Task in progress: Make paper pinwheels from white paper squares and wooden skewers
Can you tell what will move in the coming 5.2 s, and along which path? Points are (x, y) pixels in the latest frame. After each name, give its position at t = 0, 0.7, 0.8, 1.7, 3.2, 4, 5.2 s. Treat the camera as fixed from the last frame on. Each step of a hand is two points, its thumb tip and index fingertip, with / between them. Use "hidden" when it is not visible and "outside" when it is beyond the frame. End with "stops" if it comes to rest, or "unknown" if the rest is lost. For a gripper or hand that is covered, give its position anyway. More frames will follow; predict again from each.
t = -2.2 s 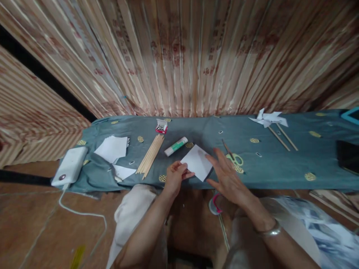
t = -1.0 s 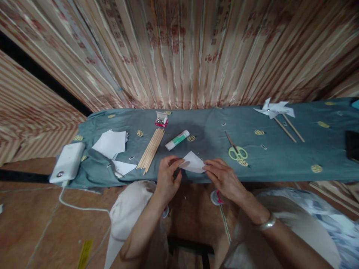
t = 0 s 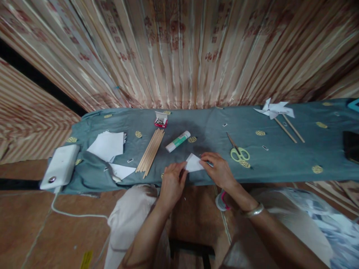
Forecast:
white paper square: (194, 164) (192, 163) (192, 163) (192, 163) (192, 163) (206, 157) (201, 166)
left hand: (185, 171)/(187, 164) (194, 186)/(199, 170) (194, 186)/(199, 170) (192, 184)/(197, 169) (181, 195)/(184, 178) (207, 168)/(213, 163) (197, 176)/(199, 176)
right hand: (201, 160)/(199, 162) (201, 159)/(200, 162) (201, 159)/(200, 161) (201, 158)/(200, 161) (204, 164)/(204, 164) (217, 170)/(209, 163) (214, 172)/(210, 174)

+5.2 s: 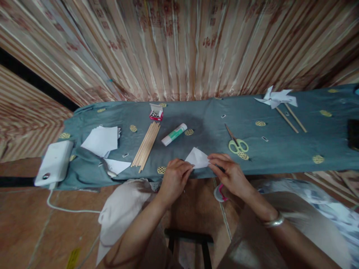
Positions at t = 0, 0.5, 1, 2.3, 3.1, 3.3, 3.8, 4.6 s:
left hand: (193, 169)/(195, 169) (189, 164)/(192, 157) (199, 175)/(206, 164) (202, 178)/(203, 163) (194, 180)/(200, 165) (189, 182)/(194, 166) (180, 184)/(184, 169) (178, 187)/(181, 170)
right hand: (211, 165)/(206, 167) (209, 160)/(208, 164) (207, 156)/(209, 161) (206, 155)/(210, 161) (205, 159)/(209, 160) (202, 160)/(208, 159) (209, 160)/(210, 159) (206, 162)/(206, 158)

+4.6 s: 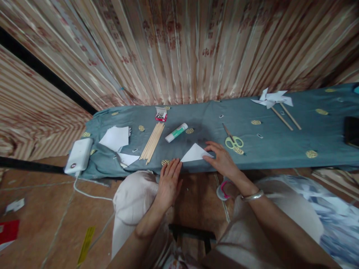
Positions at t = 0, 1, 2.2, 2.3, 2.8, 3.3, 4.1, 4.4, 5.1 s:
white paper square: (195, 153) (203, 145) (193, 136) (191, 133) (186, 126) (198, 138) (185, 125) stops
green-handled scissors: (232, 139) (232, 139) (225, 137) (221, 138) (210, 141) (217, 131) (202, 148) stops
left hand: (179, 178)/(182, 163) (197, 143)/(193, 140) (185, 135)/(186, 138) (184, 133)/(184, 136) (179, 128)/(177, 134) (192, 137)/(190, 142) (179, 128)/(176, 135) stops
right hand: (204, 156)/(204, 152) (213, 149)/(209, 146) (227, 141)/(229, 137) (224, 141)/(226, 137) (209, 143)/(209, 143) (209, 135)/(213, 131) (201, 154)/(197, 154) stops

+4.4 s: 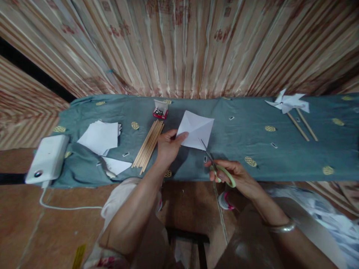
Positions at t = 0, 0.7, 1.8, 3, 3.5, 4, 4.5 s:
white paper square: (195, 130) (196, 131) (198, 133) (200, 135) (200, 135) (198, 134) (200, 138)
green-handled scissors: (215, 164) (215, 164) (215, 165) (214, 164) (214, 164) (216, 166) (248, 154)
left hand: (189, 133)/(181, 142) (188, 134)/(181, 143) (192, 136)/(185, 143) (192, 138)/(183, 148) (192, 139)/(182, 147) (191, 137)/(184, 145) (192, 141)/(189, 145)
right hand: (215, 172)/(205, 167) (214, 173)/(205, 168) (211, 174)/(206, 167) (211, 173)/(205, 167) (211, 173)/(207, 167) (213, 174)/(208, 170) (242, 162)/(234, 157)

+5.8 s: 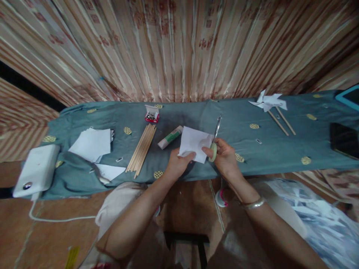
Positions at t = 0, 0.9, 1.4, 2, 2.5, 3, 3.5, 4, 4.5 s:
white paper square: (195, 144) (181, 135) (182, 136) (182, 136) (182, 136) (184, 137) (185, 137) (187, 139) (188, 140)
green-handled scissors: (215, 141) (201, 169) (200, 168) stops
left hand: (198, 153)/(193, 155) (185, 140)/(182, 142) (186, 141)/(182, 142) (186, 141)/(182, 143) (185, 142)/(182, 142) (187, 145)/(183, 143) (188, 146)/(184, 144) (189, 146)/(186, 145) (190, 148)/(187, 145)
right hand: (200, 148)/(207, 143) (195, 180)/(195, 176) (194, 181)/(195, 175) (194, 182)/(195, 175) (194, 180)/(195, 173) (194, 180)/(196, 173) (194, 178)/(195, 173) stops

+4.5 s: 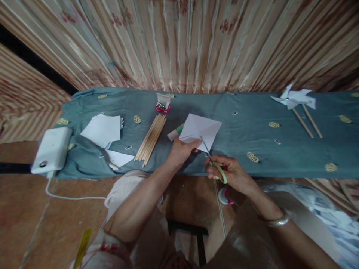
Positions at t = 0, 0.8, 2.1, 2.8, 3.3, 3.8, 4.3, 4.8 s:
white paper square: (200, 132) (201, 133) (200, 132) (192, 126) (210, 148) (212, 145) (228, 128) (206, 132)
green-handled scissors: (212, 161) (212, 160) (211, 160) (218, 163) (238, 141) (236, 132) (257, 122) (232, 129)
left hand: (203, 141)/(199, 138) (203, 142)/(200, 140) (203, 140)/(199, 139) (194, 131)/(190, 129) (208, 152)/(205, 150) (208, 151)/(205, 151) (204, 140)/(202, 141) (205, 133)/(202, 137)
right hand: (205, 172)/(205, 168) (205, 170)/(205, 167) (204, 172)/(205, 166) (212, 174)/(210, 170) (224, 148)/(227, 142) (219, 140)/(228, 133) (237, 126)/(245, 124) (219, 128)/(223, 130)

